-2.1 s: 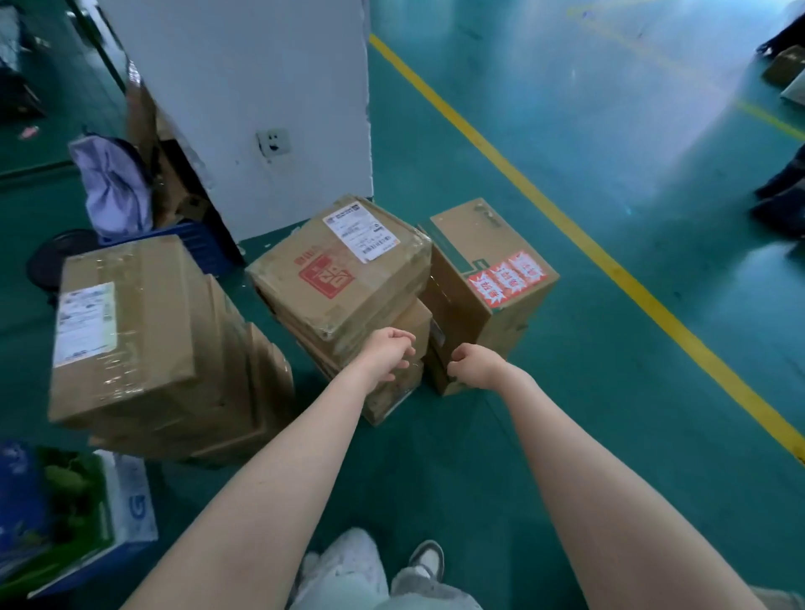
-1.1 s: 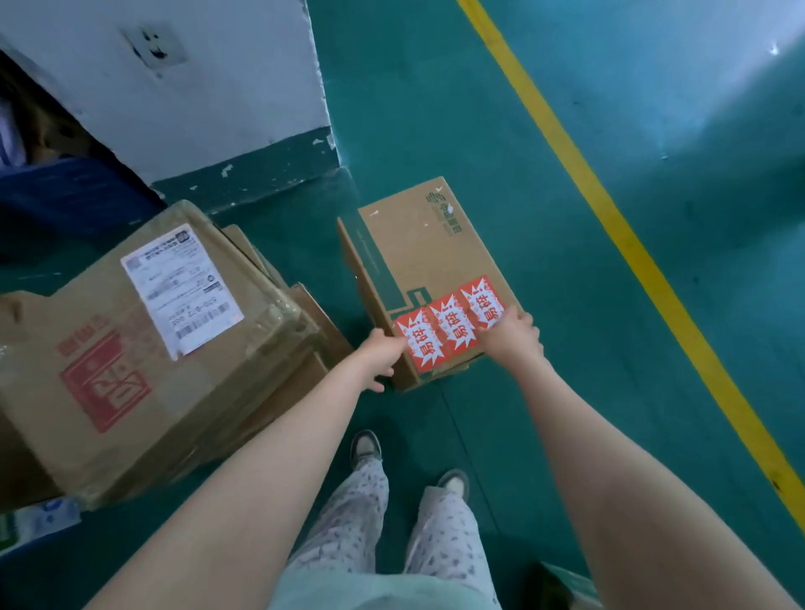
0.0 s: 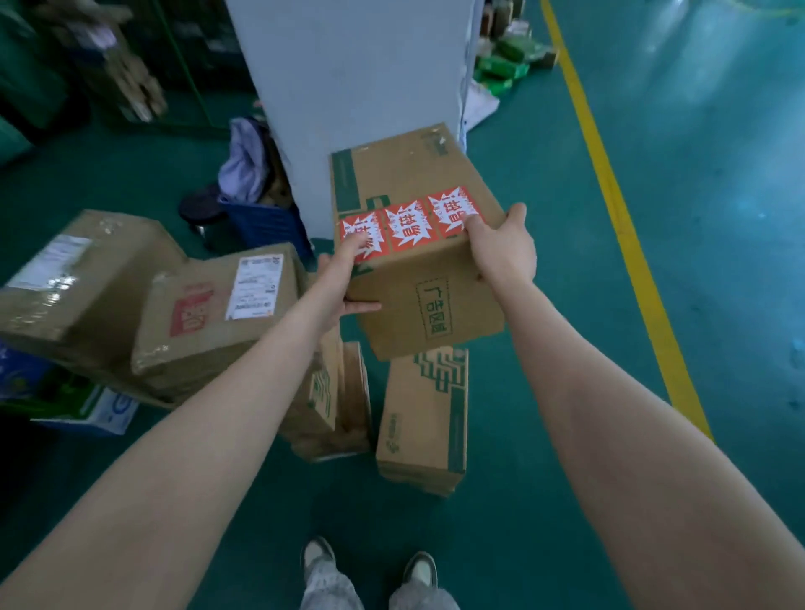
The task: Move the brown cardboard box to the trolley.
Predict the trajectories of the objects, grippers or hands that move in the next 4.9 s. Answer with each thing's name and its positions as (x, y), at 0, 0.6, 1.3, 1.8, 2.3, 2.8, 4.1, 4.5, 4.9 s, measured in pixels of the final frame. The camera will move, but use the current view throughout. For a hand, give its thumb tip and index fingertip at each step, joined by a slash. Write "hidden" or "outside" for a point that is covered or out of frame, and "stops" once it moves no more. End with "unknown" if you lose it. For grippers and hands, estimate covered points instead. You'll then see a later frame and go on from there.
brown cardboard box with red fragile stickers: (418, 239) (100, 154) outside outside outside outside outside outside outside
left hand: (372, 228)/(360, 248) outside outside outside outside outside outside outside outside
right hand: (473, 213)/(494, 221) (146, 98)/(186, 104) outside outside outside outside outside outside outside

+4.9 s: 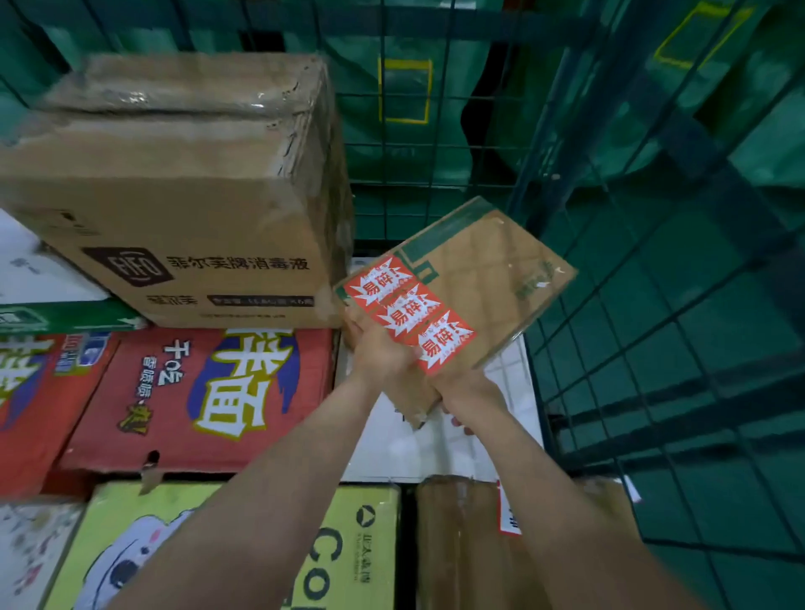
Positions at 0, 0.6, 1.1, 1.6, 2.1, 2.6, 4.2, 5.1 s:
brown cardboard box with red fragile stickers: (453, 299) (453, 302) (454, 317) (444, 321) (445, 342) (446, 302) (439, 223) (437, 225)
left hand: (425, 351)/(362, 311) (435, 336)/(350, 300) (390, 332)/(351, 321) (381, 332)/(351, 334) (366, 332)/(339, 341) (383, 278)/(349, 268) (374, 224)/(344, 200) (358, 225)/(345, 181)
right hand: (437, 368)/(440, 389) (429, 356)/(453, 382) (399, 408)/(402, 429) (512, 314)/(570, 305) (528, 327)/(580, 330) (535, 323)/(572, 331) (484, 250)/(469, 209) (453, 271)/(442, 222)

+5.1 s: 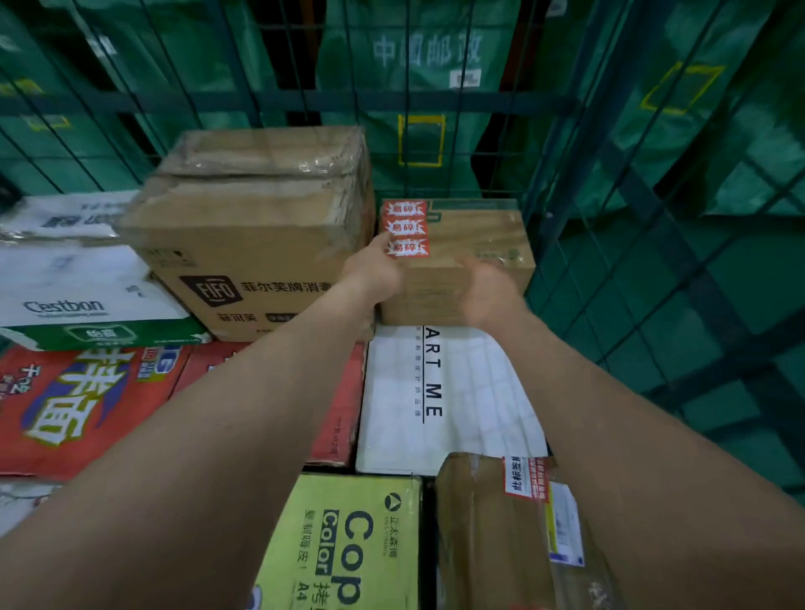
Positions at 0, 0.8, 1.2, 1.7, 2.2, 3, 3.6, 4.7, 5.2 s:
left hand: (394, 259)/(382, 227) (215, 302)/(253, 228) outside/(317, 452) unknown
right hand: (463, 292)/(455, 255) (494, 371)/(507, 279) unknown

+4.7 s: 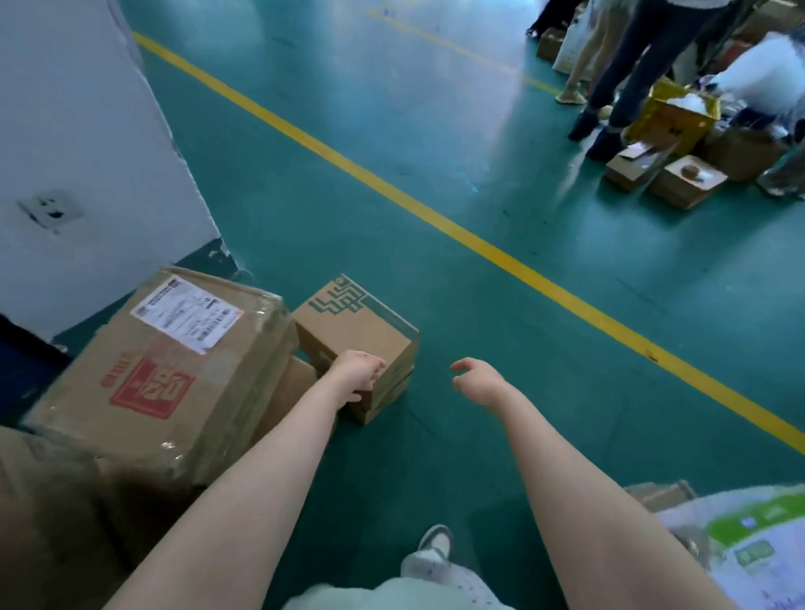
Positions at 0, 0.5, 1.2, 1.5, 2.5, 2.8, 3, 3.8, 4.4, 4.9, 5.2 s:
brown cardboard box with green pattern: (356, 331) (356, 331) (348, 330) (355, 314) (267, 130) (137, 153) (54, 244) hidden hidden hidden hidden
left hand: (378, 361)/(386, 364) (368, 335)/(366, 338) (364, 354)/(348, 369) (362, 332)/(350, 341) (286, 80)/(234, 125) (122, 93)/(87, 156) (2, 167)/outside unknown
right hand: (460, 382)/(453, 365) (429, 329)/(421, 325) (399, 327)/(407, 319) (399, 310)/(402, 305) (341, 78)/(341, 68) (234, 67)/(240, 52) (140, 118)/(144, 97) unknown

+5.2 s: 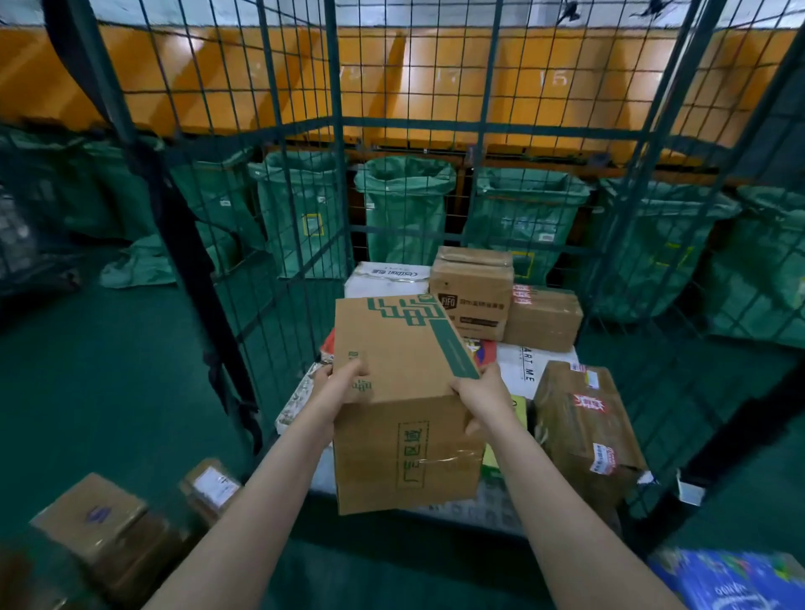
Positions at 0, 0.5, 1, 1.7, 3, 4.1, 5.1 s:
brown cardboard box with green pattern: (405, 400) (396, 317) (387, 293) (363, 288) (372, 296) (364, 267) hidden
left hand: (366, 367)/(347, 369) (376, 291)/(355, 304) (366, 285)/(350, 291) (357, 297)/(345, 302) (370, 297)/(364, 308) (417, 265)/(425, 270) (603, 450)/(607, 454)
right hand: (451, 382)/(469, 371) (429, 310)/(441, 306) (411, 289)/(419, 285) (389, 290)/(392, 285) (395, 317)/(412, 314) (450, 291)/(450, 290) (623, 537)/(620, 532)

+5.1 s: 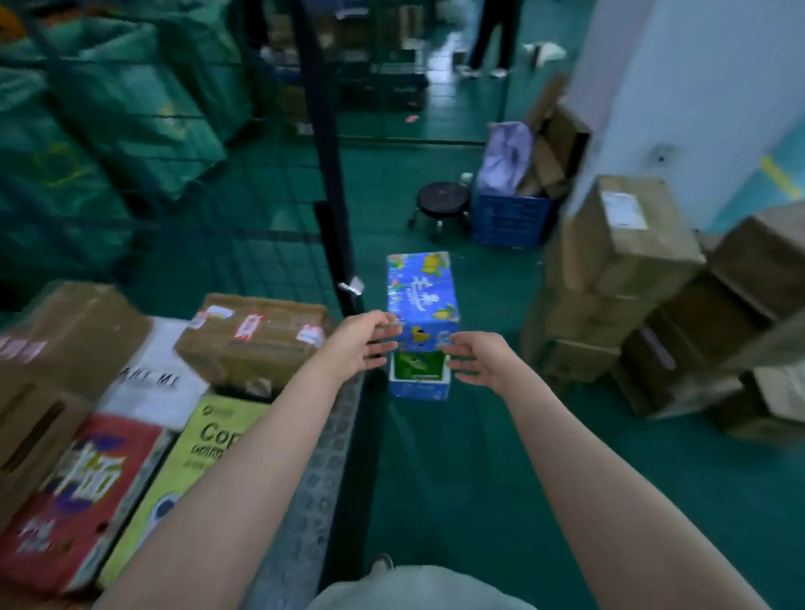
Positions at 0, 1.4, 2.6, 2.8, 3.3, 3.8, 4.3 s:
plain brown taped cardboard box: (767, 402) (767, 402) (767, 402) (767, 402) (767, 402) (778, 387) outside
left hand: (385, 324)/(396, 322) outside outside outside (797, 396)/(765, 392) outside/(791, 388) outside
right hand: (453, 340)/(447, 340) outside outside outside outside outside outside

